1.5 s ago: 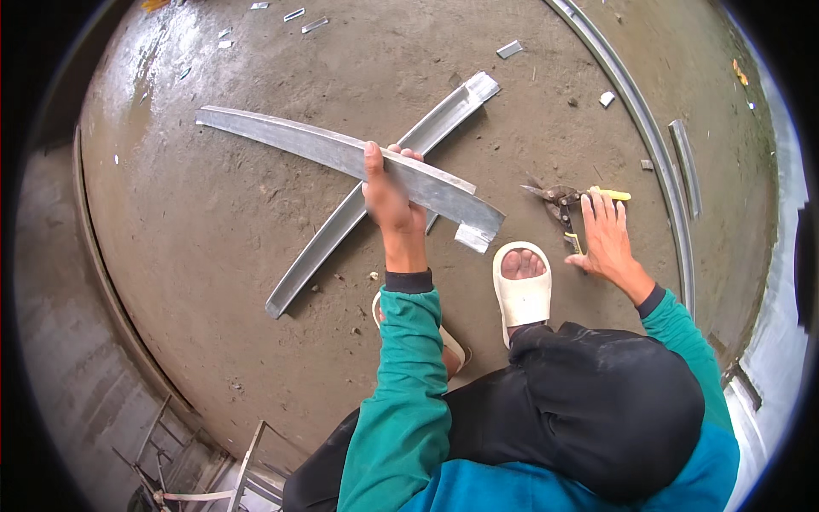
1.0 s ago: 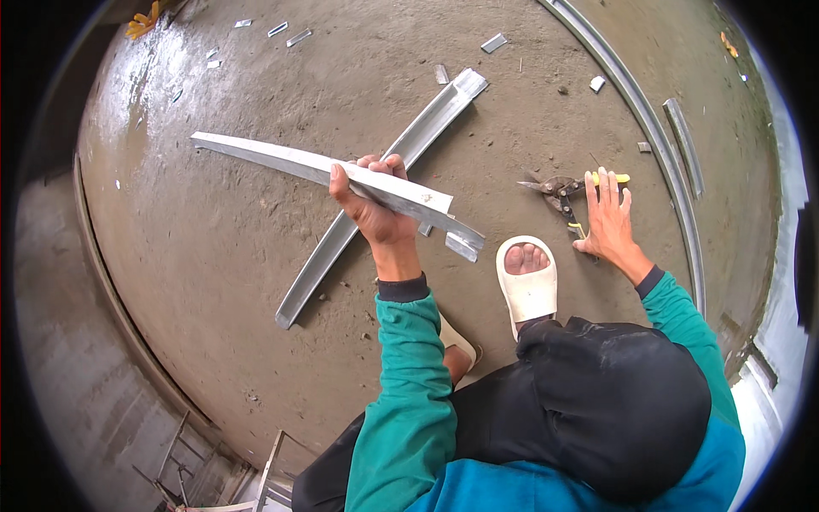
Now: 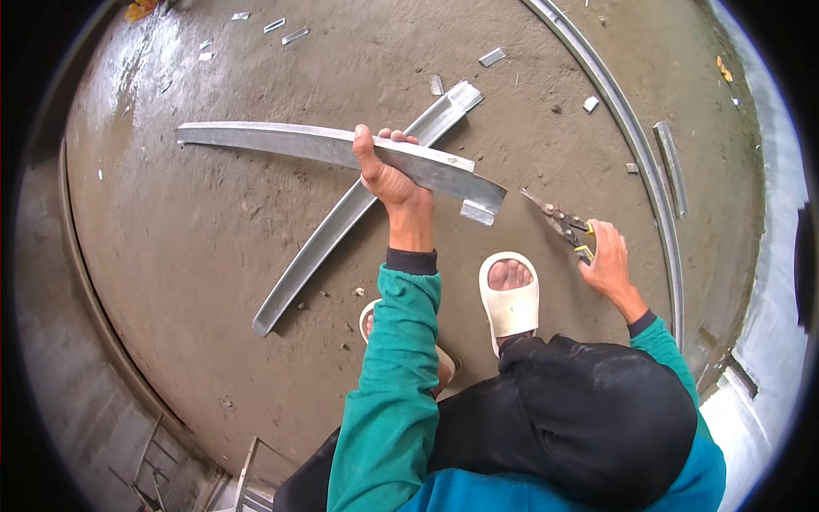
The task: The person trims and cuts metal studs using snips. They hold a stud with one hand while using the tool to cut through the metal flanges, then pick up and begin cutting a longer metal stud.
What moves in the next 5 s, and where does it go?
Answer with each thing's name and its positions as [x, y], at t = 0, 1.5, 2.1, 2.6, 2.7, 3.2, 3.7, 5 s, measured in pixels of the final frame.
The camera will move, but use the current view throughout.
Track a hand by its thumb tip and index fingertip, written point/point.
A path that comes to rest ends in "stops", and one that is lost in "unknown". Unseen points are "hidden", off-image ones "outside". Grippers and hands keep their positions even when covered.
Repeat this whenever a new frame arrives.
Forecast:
notched metal stud: [340, 147] [346, 144] [339, 160] [342, 222] [341, 231] [325, 183] [345, 182] [341, 165]
yellow-handled tin snips: [567, 224] [564, 218] [564, 218] [564, 218] [564, 218] [569, 225] [542, 267] [537, 260]
left hand: [360, 127]/[376, 134] [343, 118]/[375, 125] [330, 144]/[369, 147] [316, 207]/[338, 190] [315, 213]/[334, 197] [303, 176]/[328, 165] [323, 158]/[339, 163] [353, 139]/[363, 150]
right hand: [582, 261]/[592, 221] [497, 188]/[492, 176] [542, 230]/[550, 188] [566, 260]/[582, 187] [570, 265]/[584, 191] [589, 266]/[589, 235] [571, 331]/[548, 296] [590, 314]/[560, 261]

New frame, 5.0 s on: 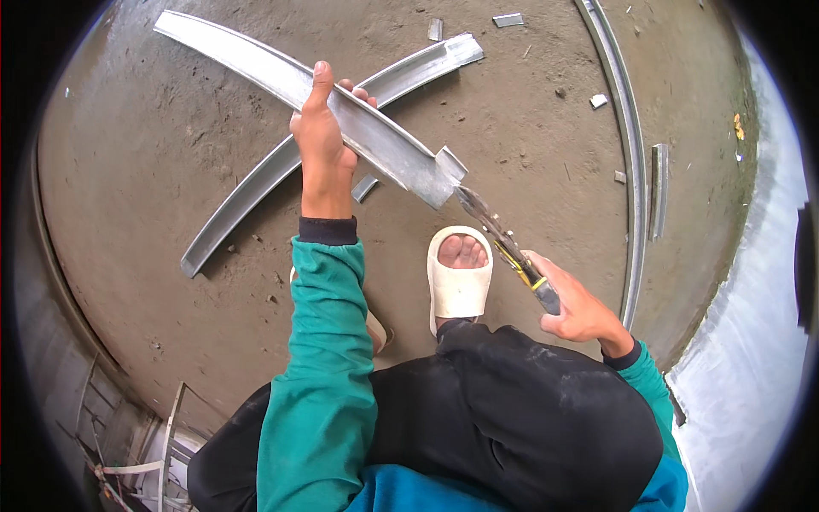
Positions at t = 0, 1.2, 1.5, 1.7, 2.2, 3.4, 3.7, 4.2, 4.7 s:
notched metal stud: [305, 91] [318, 104] [319, 99] [321, 98] [330, 98] [298, 115] [301, 113] [318, 114] [318, 118]
yellow-handled tin snips: [509, 250] [490, 237] [491, 236] [492, 234] [498, 233] [492, 185] [523, 193] [504, 266] [493, 260]
left hand: [327, 63]/[335, 79] [321, 67]/[336, 84] [323, 65]/[342, 81] [326, 64]/[342, 80] [339, 65]/[349, 78] [283, 71]/[304, 85] [288, 71]/[305, 84] [304, 68]/[315, 83] [304, 71]/[322, 81]
right hand: [547, 318]/[527, 253] [526, 300]/[513, 247] [528, 300]/[508, 249] [533, 297]/[511, 247] [533, 298]/[518, 270] [513, 236]/[521, 209] [528, 251]/[532, 219] [551, 330]/[521, 267] [540, 324]/[512, 259]

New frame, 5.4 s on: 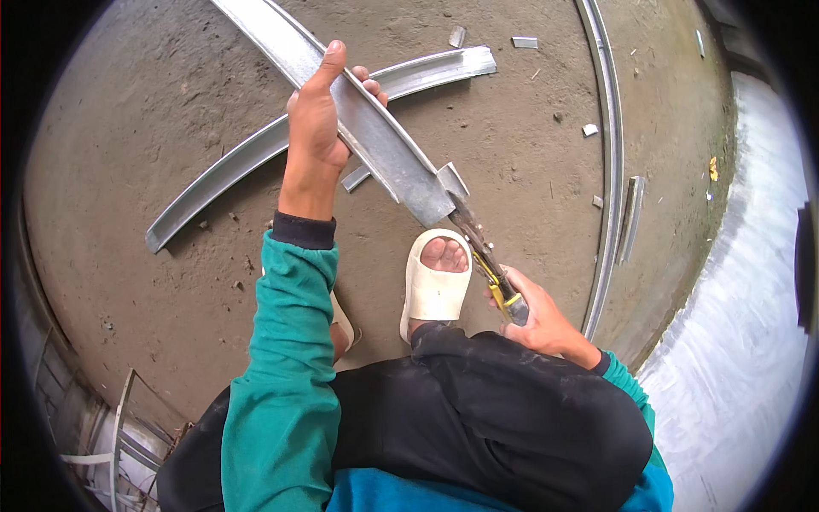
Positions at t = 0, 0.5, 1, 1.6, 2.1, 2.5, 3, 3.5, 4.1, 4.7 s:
notched metal stud: [339, 95] [338, 94] [344, 97] [357, 101] [359, 101] [367, 101] [368, 105] [343, 81] [317, 70] [271, 90]
yellow-handled tin snips: [488, 260] [488, 254] [488, 248] [496, 242] [497, 245] [499, 245] [504, 247] [500, 250] [481, 260] [477, 210]
left hand: [343, 44]/[346, 62] [337, 41]/[346, 60] [343, 45]/[350, 64] [346, 48]/[352, 79] [349, 51]/[348, 82] [355, 51]/[359, 84] [357, 55]/[353, 90] [351, 47]/[353, 63] [344, 51]/[347, 65] [265, 27]/[272, 68]
right hand: [507, 330]/[491, 269] [512, 318]/[494, 267] [499, 302]/[504, 260] [510, 293]/[518, 284] [505, 304]/[502, 289] [504, 299]/[518, 262] [510, 310]/[511, 290] [503, 300]/[517, 295] [522, 324]/[501, 300] [481, 265]/[483, 253]

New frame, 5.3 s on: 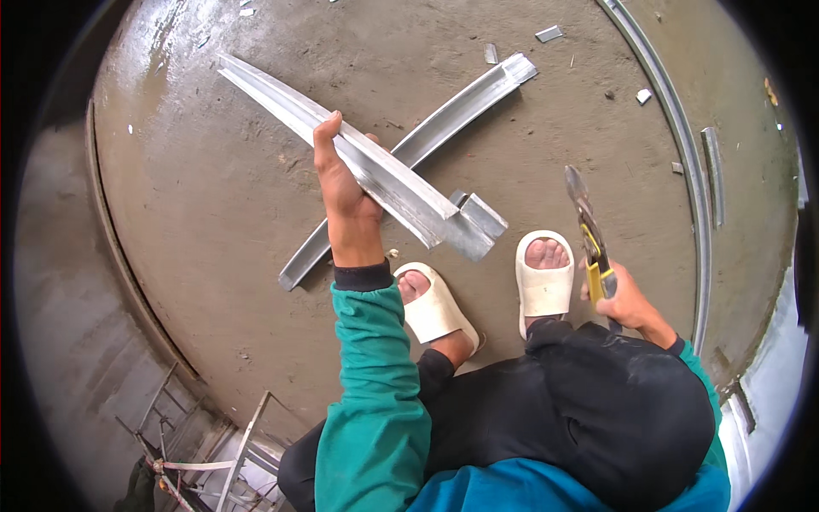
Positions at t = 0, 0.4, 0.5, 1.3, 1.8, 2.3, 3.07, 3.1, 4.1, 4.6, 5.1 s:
notched metal stud: [354, 152] [376, 137] [377, 138] [377, 135] [373, 136] [376, 136] [376, 134] [375, 135] [377, 129] [371, 124] [359, 124]
yellow-handled tin snips: [590, 236] [569, 264] [568, 258] [559, 245] [554, 251] [548, 249] [543, 244] [542, 245] [541, 242] [536, 243] [537, 234]
left hand: [331, 114]/[350, 133] [358, 100]/[373, 110] [359, 102]/[374, 109] [360, 100]/[370, 108] [352, 105]/[364, 111] [356, 106]/[364, 112] [360, 105]/[368, 112] [359, 106]/[367, 112] [366, 103]/[377, 111] [367, 101]/[378, 110] [362, 108]/[370, 115]
right hand: [598, 306]/[583, 268] [617, 324]/[579, 276] [614, 323]/[576, 276] [602, 310]/[570, 265] [592, 309]/[568, 276] [579, 307]/[565, 277] [571, 294]/[557, 255] [570, 296]/[556, 255] [557, 290]/[555, 265] [549, 283]/[549, 262] [562, 271]/[568, 236]

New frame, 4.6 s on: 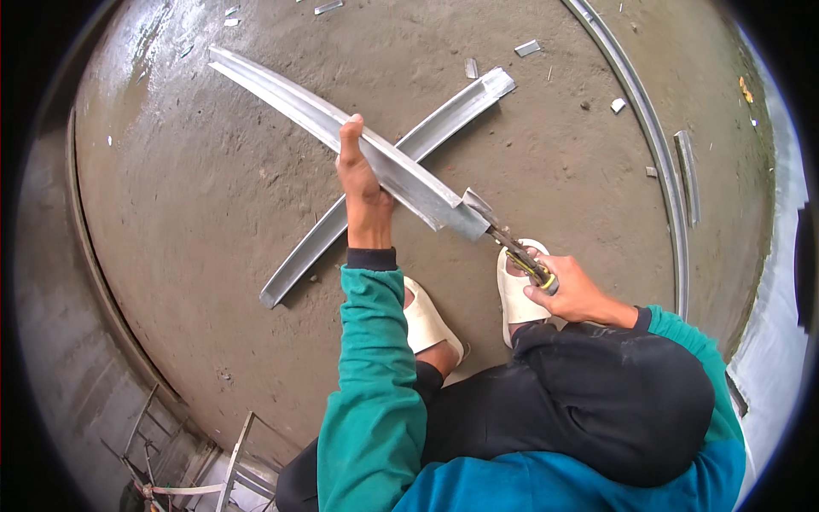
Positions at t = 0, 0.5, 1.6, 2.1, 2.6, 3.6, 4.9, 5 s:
notched metal stud: [358, 140] [346, 140] [335, 131] [282, 161] [297, 160] [354, 132] [397, 132] [398, 132]
yellow-handled tin snips: [518, 252] [519, 243] [599, 254] [532, 271] [534, 234] [560, 179] stops
left hand: [356, 117]/[364, 127] [350, 124]/[355, 131] [322, 112]/[345, 131] [249, 156]/[286, 154] [270, 144]/[307, 154] [370, 120]/[379, 130] [380, 94]/[383, 108] [378, 95]/[382, 109]
right hand: [532, 290]/[530, 270] [543, 278]/[547, 244] [641, 305]/[603, 260] [555, 331]/[538, 317] [558, 281]/[554, 253] [473, 222]/[497, 208] [481, 214]/[491, 217] [476, 216]/[485, 223]

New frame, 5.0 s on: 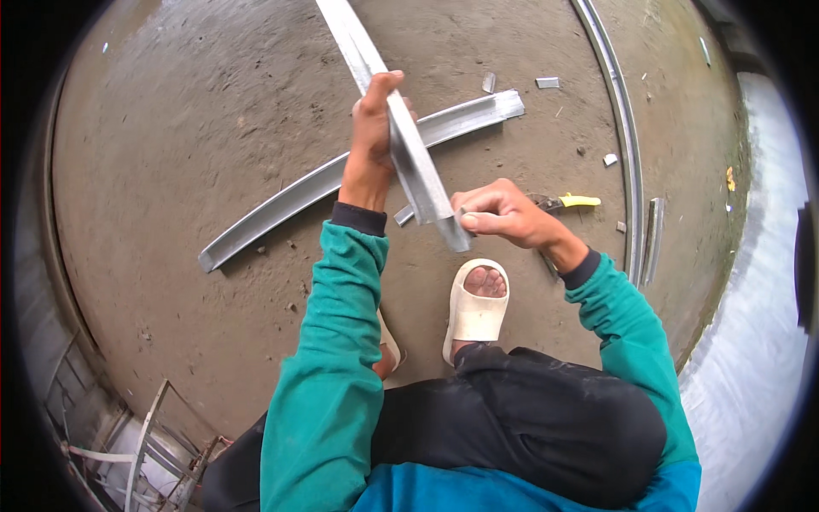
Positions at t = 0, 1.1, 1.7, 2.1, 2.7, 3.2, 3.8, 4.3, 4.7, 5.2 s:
notched metal stud: [398, 118] [400, 113] [406, 103] [408, 114] [396, 104] [403, 110] [410, 88] [421, 85] [435, 84] [434, 85]
yellow-handled tin snips: [549, 206] [549, 206] [549, 206] [549, 206] [549, 206] [549, 206] [549, 206] [579, 266] [561, 275] [563, 262]
left hand: [393, 74]/[389, 90] [410, 76]/[405, 95] [419, 75]/[411, 91] [419, 78]/[416, 91] [411, 73]/[406, 90] [425, 80]/[410, 90] [432, 59]/[422, 72] [445, 60]/[430, 73] [458, 64]/[442, 75] [460, 69]/[445, 83]
right hand: [459, 225]/[463, 234] [455, 230]/[461, 231] [448, 242]/[458, 235] [463, 228]/[467, 228] [472, 213]/[483, 223] [534, 202]/[544, 180] [547, 253]/[568, 188] [560, 313]/[557, 288] [544, 339]/[538, 309] [554, 330]/[549, 290]

